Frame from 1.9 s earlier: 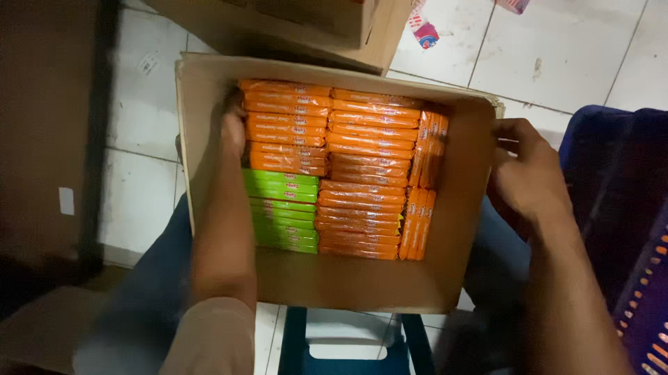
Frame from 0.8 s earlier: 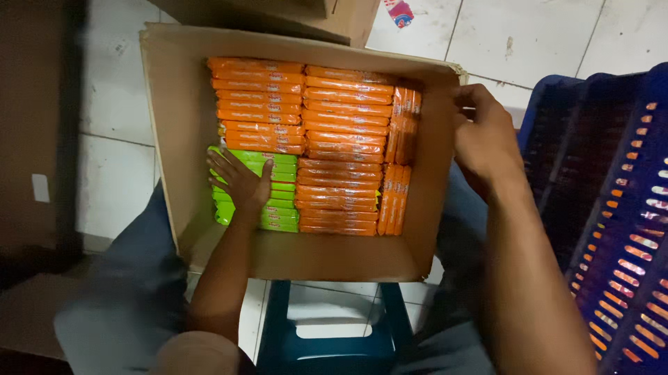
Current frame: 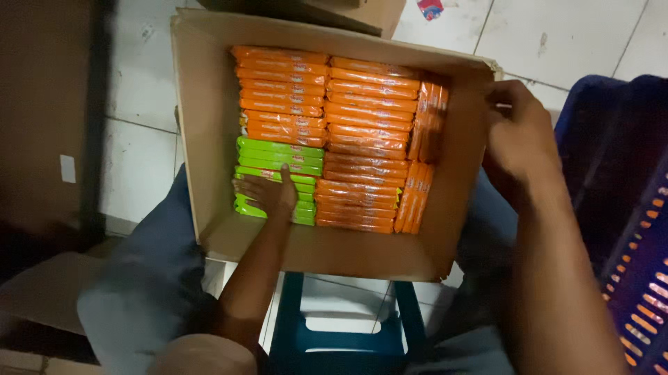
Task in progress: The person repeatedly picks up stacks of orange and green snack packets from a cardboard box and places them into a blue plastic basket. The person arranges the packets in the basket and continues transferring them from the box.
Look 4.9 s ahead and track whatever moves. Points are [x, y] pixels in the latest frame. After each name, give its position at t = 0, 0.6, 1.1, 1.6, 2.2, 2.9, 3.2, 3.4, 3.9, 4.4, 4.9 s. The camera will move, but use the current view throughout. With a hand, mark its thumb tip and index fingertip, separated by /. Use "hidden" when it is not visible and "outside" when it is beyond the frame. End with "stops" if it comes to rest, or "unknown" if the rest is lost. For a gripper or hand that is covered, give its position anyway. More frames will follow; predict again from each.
open cardboard box of snack packets: [332, 148] [330, 149] [335, 153] [339, 154] [335, 149] [327, 160] [327, 164] [320, 168] [261, 185] [216, 145] [216, 143]
left hand: [283, 166]/[240, 180] [295, 173]/[255, 192] [310, 181]/[276, 205] [247, 152]/[257, 154] [248, 145]/[254, 143] [192, 193]/[178, 159] [191, 191]/[184, 159] [199, 198]/[180, 163] [124, 200]/[130, 149] [123, 153]/[139, 124] [117, 148]/[135, 133]
right hand: [486, 111]/[477, 95] [480, 109]/[476, 94] [469, 110]/[468, 98] [481, 119]/[475, 101] [498, 112]/[495, 91] [466, 146]/[480, 111] [479, 145]/[485, 117] [457, 151]/[489, 118] [279, 151]/[273, 132] [219, 81]/[225, 78] [222, 99]/[222, 96]

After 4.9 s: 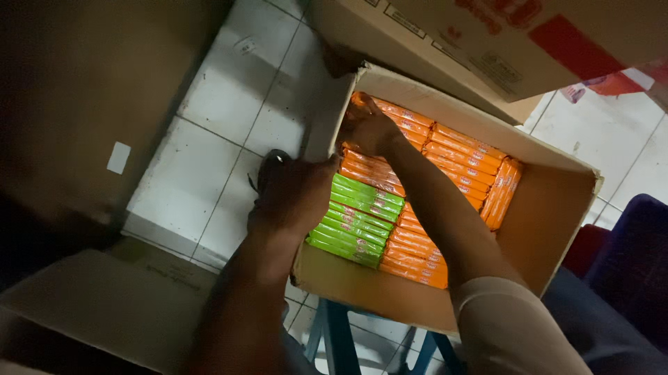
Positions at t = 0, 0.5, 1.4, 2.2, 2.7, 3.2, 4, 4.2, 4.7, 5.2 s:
open cardboard box of snack packets: [433, 203] [440, 203] [451, 198] [460, 200] [464, 205] [466, 205] [467, 201] [467, 196] [473, 199] [465, 201]
left hand: [317, 182]/[333, 170] [324, 177]/[337, 172] [331, 178]/[343, 172] [340, 181]/[363, 148] [348, 174]/[366, 153] [346, 183]/[372, 148] [349, 172]/[379, 142] [347, 172]/[372, 147] [357, 172]/[384, 149] [350, 178]/[370, 146]
right hand: [348, 140]/[344, 135] [369, 182]/[368, 153] [358, 178]/[356, 148] [358, 152]/[407, 121] [354, 217]/[361, 178] [351, 237]/[350, 199] [354, 257]/[345, 244] [349, 252]/[336, 239] [360, 257]/[352, 239] [423, 262]/[423, 222]

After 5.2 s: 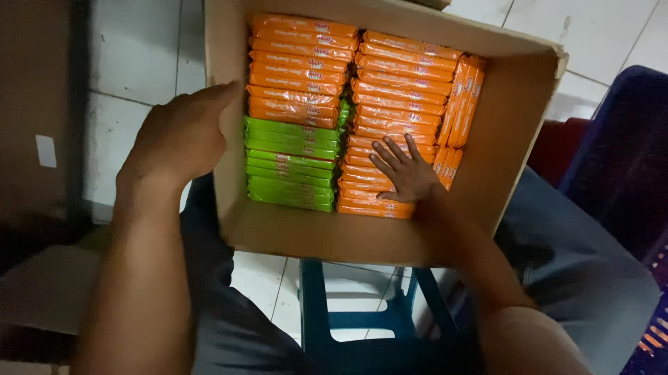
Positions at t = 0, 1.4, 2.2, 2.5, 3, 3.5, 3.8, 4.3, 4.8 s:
open cardboard box of snack packets: [374, 125] [373, 126] [375, 126] [375, 125] [370, 128] [367, 132] [359, 135] [349, 135] [348, 134]
left hand: [211, 126]/[237, 79] [203, 136]/[235, 86] [200, 129]/[233, 81] [202, 133]/[233, 83] [205, 130]/[238, 82] [213, 128]/[245, 83] [230, 122]/[244, 79] stops
right hand: [376, 199]/[369, 155] [389, 160]/[377, 121] [381, 154]/[366, 117] [388, 136]/[399, 82] [368, 133]/[389, 77] [373, 88]/[421, 50] [419, 85]/[447, 66] [451, 137]/[465, 115] [451, 144]/[458, 137]

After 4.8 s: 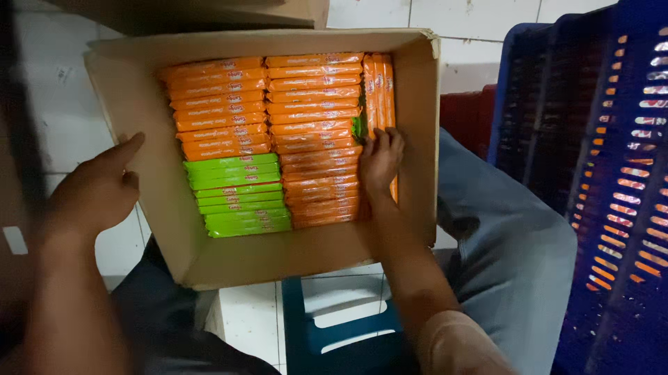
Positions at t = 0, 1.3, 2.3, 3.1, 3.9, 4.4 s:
open cardboard box of snack packets: [279, 153] [298, 175] stops
left hand: [127, 177]/[140, 134] [279, 320]/[280, 268] [286, 279]/[285, 246] outside outside outside/[361, 350]
right hand: [371, 138]/[376, 130] outside outside outside outside outside

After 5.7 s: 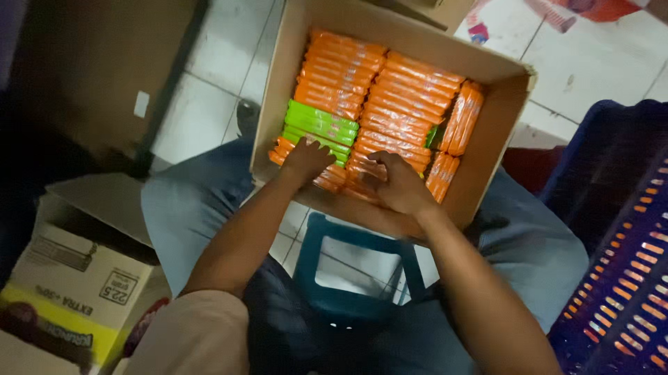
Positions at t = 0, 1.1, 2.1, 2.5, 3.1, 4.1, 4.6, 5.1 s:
stack of orange Tango wafer packets: outside outside outside outside outside outside outside [351, 235]
left hand: [308, 173]/[331, 158] [321, 171]/[327, 153] outside outside outside outside [637, 212]/outside [344, 252]/[366, 262]
right hand: [362, 184]/[366, 158] [379, 186]/[370, 170] outside outside outside outside outside [407, 232]/[350, 231]

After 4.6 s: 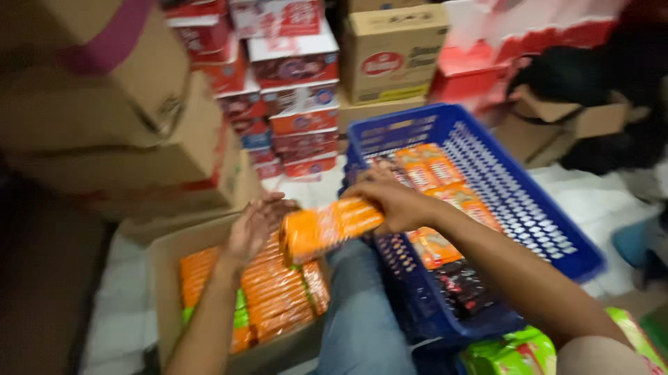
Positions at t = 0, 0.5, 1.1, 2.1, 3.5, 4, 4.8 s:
stack of orange Tango wafer packets: [330, 227] [237, 311] [211, 308] [214, 337] [205, 332] stops
left hand: [259, 200]/[284, 195] [230, 324]/[245, 318] [213, 315]/[223, 285] [235, 304]/[222, 312] [280, 262]/[283, 259] [397, 204]/[397, 202] [395, 200]/[397, 202]
right hand: [372, 236]/[343, 199] [248, 280]/[213, 296] [263, 277]/[247, 260] [262, 274]/[249, 268] [275, 250]/[265, 241] [417, 207]/[414, 197] [400, 231]/[410, 229]

